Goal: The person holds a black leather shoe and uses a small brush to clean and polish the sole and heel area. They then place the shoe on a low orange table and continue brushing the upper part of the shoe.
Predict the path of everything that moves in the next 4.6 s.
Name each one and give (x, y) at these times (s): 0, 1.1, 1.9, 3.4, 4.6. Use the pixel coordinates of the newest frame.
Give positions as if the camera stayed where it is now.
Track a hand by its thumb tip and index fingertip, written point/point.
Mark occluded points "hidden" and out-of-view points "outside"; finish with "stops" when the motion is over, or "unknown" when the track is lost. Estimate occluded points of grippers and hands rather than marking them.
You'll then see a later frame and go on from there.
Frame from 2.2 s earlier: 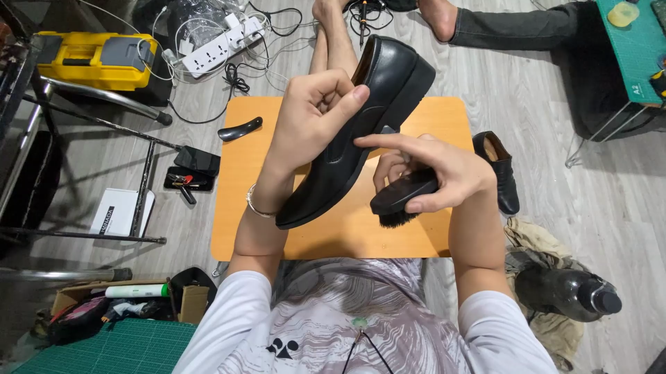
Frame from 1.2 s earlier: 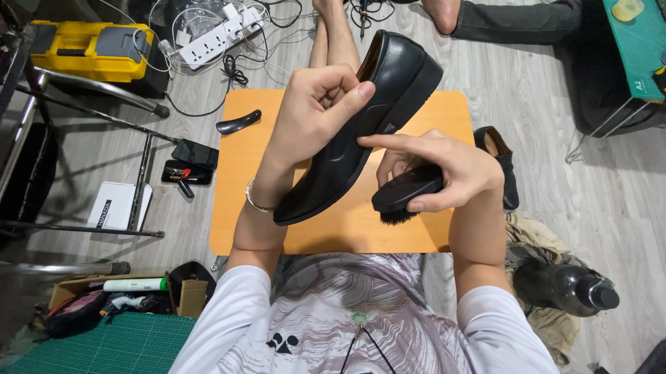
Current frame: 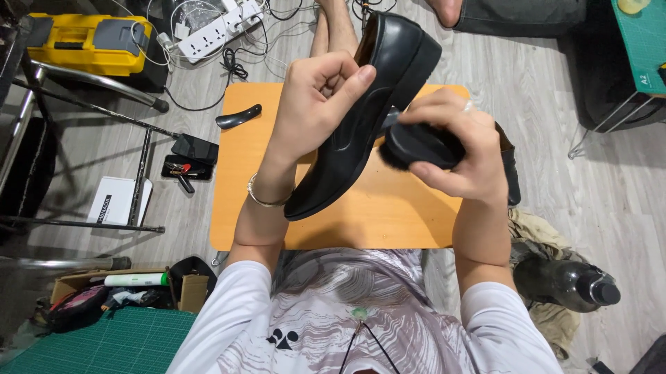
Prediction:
black leather dress shoe: (360, 112) (362, 111) (374, 117) (376, 92) (361, 84)
black oval shoe brush: (420, 146) (379, 163) (406, 146) (437, 107) (412, 142)
left hand: (369, 76)/(357, 100) (369, 75)/(358, 100) (376, 88)/(360, 112) (360, 56)/(361, 70) (322, 40)/(325, 55)
right hand: (410, 170)/(406, 121) (361, 187)/(361, 139) (384, 165)/(390, 119) (408, 123)/(425, 76) (393, 126)/(392, 124)

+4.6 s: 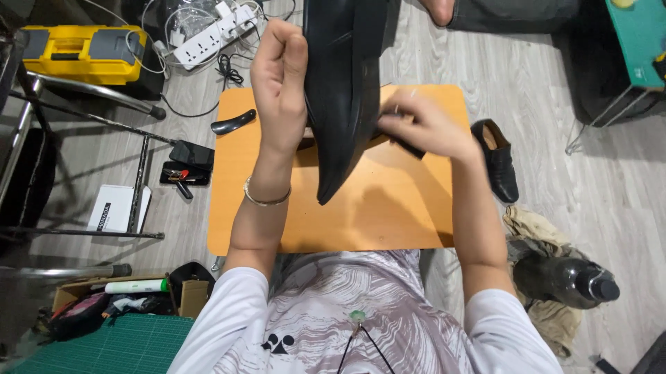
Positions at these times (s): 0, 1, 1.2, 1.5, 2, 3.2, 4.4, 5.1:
black leather dress shoe: (343, 83) (347, 70) (347, 74) (348, 73) (341, 81) (348, 85) (354, 88) (360, 89)
black oval shoe brush: (402, 138) (395, 192) stops
left hand: (301, 42)/(306, 56) (314, 52)/(315, 68) (320, 58)/(318, 75) (327, 60)/(322, 75) (309, 55)/(311, 70) (324, 63)/(321, 78) (328, 66)/(328, 79) (335, 69)/(334, 80)
right hand: (382, 123)/(382, 122) (372, 106)/(373, 83) (372, 103)/(375, 85) (376, 102)/(371, 96) (388, 106)/(386, 102) (385, 101)/(382, 92) (383, 115)/(385, 112) (394, 106)/(391, 109)

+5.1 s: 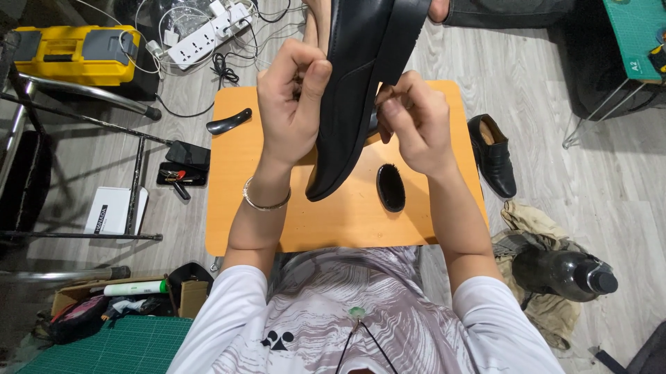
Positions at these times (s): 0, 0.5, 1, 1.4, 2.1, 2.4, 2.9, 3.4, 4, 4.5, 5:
left hand: (327, 63)/(326, 75) (328, 62)/(328, 74) (332, 69)/(331, 78) (332, 71)/(331, 82) (333, 77)/(326, 88) (329, 74)/(323, 83) (311, 59)/(315, 73) (309, 60)/(314, 74) (318, 66)/(319, 79) (326, 76)/(323, 87) (335, 85)/(328, 90)
right hand: (388, 101)/(385, 104) (380, 113)/(385, 106) (379, 115)/(382, 104) (380, 112)/(377, 98) (382, 102)/(367, 93) (383, 100)/(369, 91) (383, 111)/(394, 115) (376, 111)/(378, 111) (373, 116)/(377, 110) (376, 113)/(387, 110) (383, 103)/(371, 98)

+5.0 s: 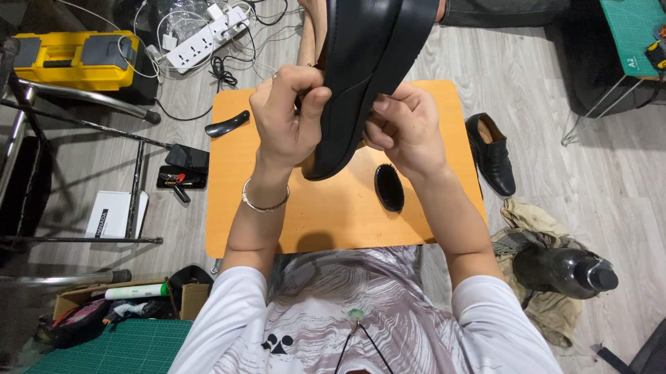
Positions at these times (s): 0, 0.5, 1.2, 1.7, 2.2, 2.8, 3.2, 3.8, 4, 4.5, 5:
black leather dress shoe: (356, 75) (337, 84) (338, 85) (347, 83) (345, 84) (351, 85) (346, 83) (338, 86) stops
left hand: (329, 85)/(323, 91) (301, 72)/(305, 79) (307, 71)/(309, 84) (320, 76)/(318, 87) (320, 77)/(318, 88) (328, 80)/(322, 88) (320, 77)/(318, 88) (308, 68)/(310, 81) stops
right hand: (379, 103)/(367, 97) (375, 114)/(378, 113) (368, 112)/(369, 106) (369, 122)/(378, 115) (368, 123)/(375, 116) (369, 118)/(374, 108) (376, 122)/(381, 119) (379, 116)/(381, 116) (383, 108)/(381, 107) (378, 104)/(386, 98) (374, 108)/(379, 110)

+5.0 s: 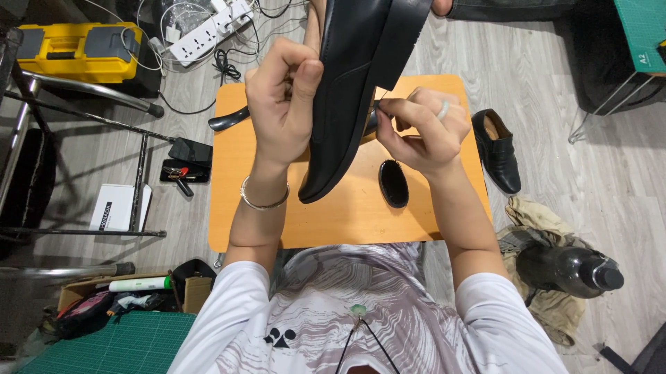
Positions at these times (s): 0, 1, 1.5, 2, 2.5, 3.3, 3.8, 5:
black leather dress shoe: (348, 81) (345, 81) (344, 82) (347, 81) (349, 81) (385, 58) (340, 70) (341, 76)
left hand: (317, 61)/(318, 75) (314, 62)/(315, 76) (314, 63)/(316, 77) (317, 63)/(318, 76) (325, 71)/(322, 80) (363, 123)/(351, 109) (300, 61)/(302, 72) (310, 64)/(311, 75)
right hand: (380, 104)/(385, 105) (382, 104)/(386, 100) (382, 102)/(387, 94) (375, 108)/(378, 105) (378, 121)/(380, 110) (388, 105)/(398, 111) (414, 92)/(410, 105) (374, 113)/(375, 111)

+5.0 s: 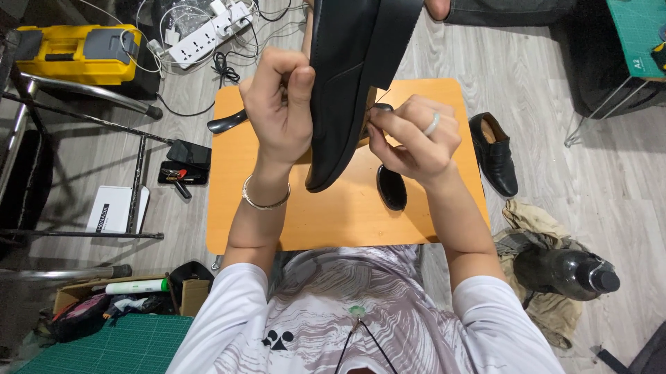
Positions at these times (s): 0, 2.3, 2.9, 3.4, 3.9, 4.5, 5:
right hand: (373, 116)/(373, 114) (374, 111)/(383, 103) (373, 119)/(389, 119) (375, 112)/(380, 113) (365, 125)/(371, 127) (384, 113)/(394, 123) (372, 115)/(377, 117)

